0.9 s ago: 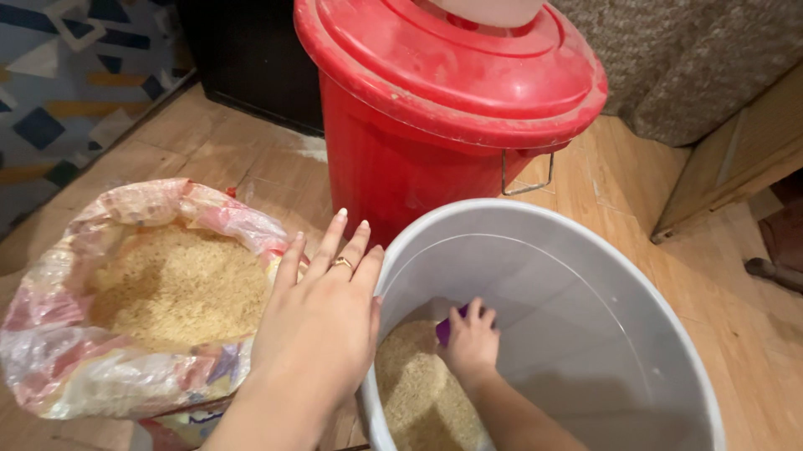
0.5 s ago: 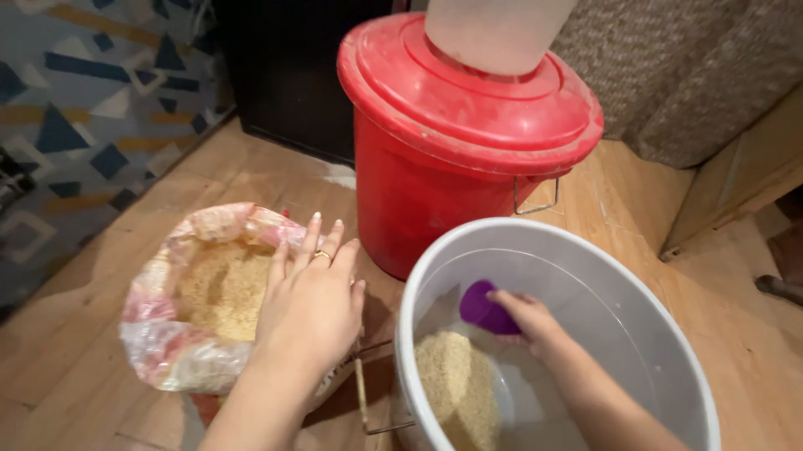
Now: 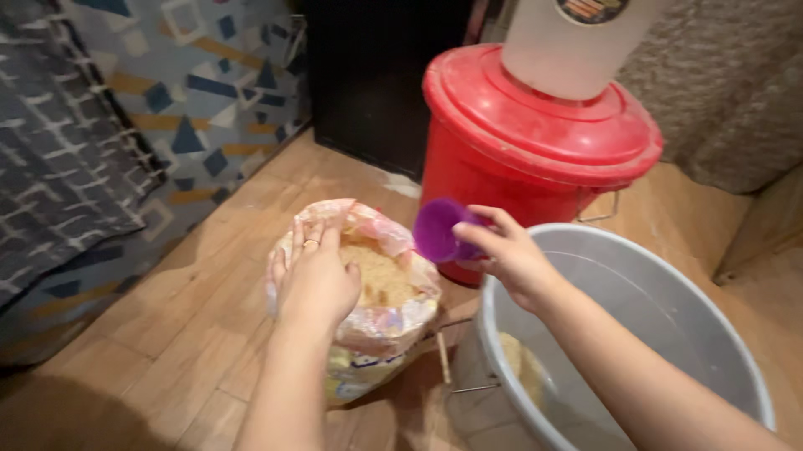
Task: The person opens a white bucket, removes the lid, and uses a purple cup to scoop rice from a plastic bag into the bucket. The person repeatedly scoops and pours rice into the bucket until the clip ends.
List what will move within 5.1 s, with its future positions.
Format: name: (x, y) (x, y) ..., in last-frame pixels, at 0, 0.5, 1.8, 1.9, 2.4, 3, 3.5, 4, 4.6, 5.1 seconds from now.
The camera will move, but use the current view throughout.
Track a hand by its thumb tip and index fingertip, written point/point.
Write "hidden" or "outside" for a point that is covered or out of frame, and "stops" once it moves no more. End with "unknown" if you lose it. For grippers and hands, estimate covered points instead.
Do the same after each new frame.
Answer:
purple plastic cup: (448, 232) (349, 277) (337, 286) (337, 281) (399, 233) (547, 292) (546, 372) (534, 388) (541, 366) (568, 278)
left hand: (353, 267)/(337, 213) (299, 276)/(280, 229) (290, 260)/(276, 218) (289, 253)/(278, 214) (370, 205)/(331, 173) (531, 314)/(516, 273) (530, 340)/(525, 305) (529, 343)/(526, 308) (529, 344)/(528, 307) (480, 295)/(473, 249)
right hand: (466, 231)/(466, 214) (346, 317)/(338, 266) (349, 278)/(346, 280) (351, 271)/(346, 274) (427, 224)/(407, 228) (578, 287)/(566, 290) (541, 364)/(547, 358) (529, 392)/(538, 370) (531, 369)/(550, 344) (579, 262)/(574, 263)

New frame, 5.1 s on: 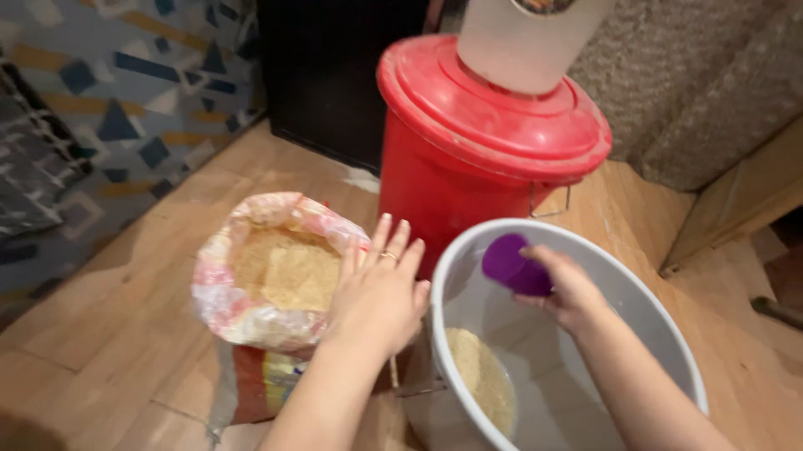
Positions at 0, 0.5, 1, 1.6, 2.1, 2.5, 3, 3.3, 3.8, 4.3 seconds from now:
purple plastic cup: (516, 266) (312, 242) (284, 255) (308, 299) (286, 279) (317, 238) (496, 254) (501, 312) (492, 364) (471, 344)
left hand: (423, 285)/(418, 237) (232, 242)/(198, 204) (224, 250)/(189, 213) (211, 248)/(189, 209) (205, 229)/(181, 191) (243, 227)/(224, 189) (392, 257)/(380, 222) (447, 296)/(436, 257) (449, 316)/(440, 268) (442, 312)/(441, 264)
right hand: (526, 249)/(523, 250) (317, 225)/(320, 226) (300, 299)/(275, 273) (291, 299)/(304, 288) (294, 262)/(294, 269) (344, 220)/(319, 227) (530, 243)/(492, 243) (524, 301)/(515, 304) (483, 365)/(495, 344) (466, 336)/(477, 337)

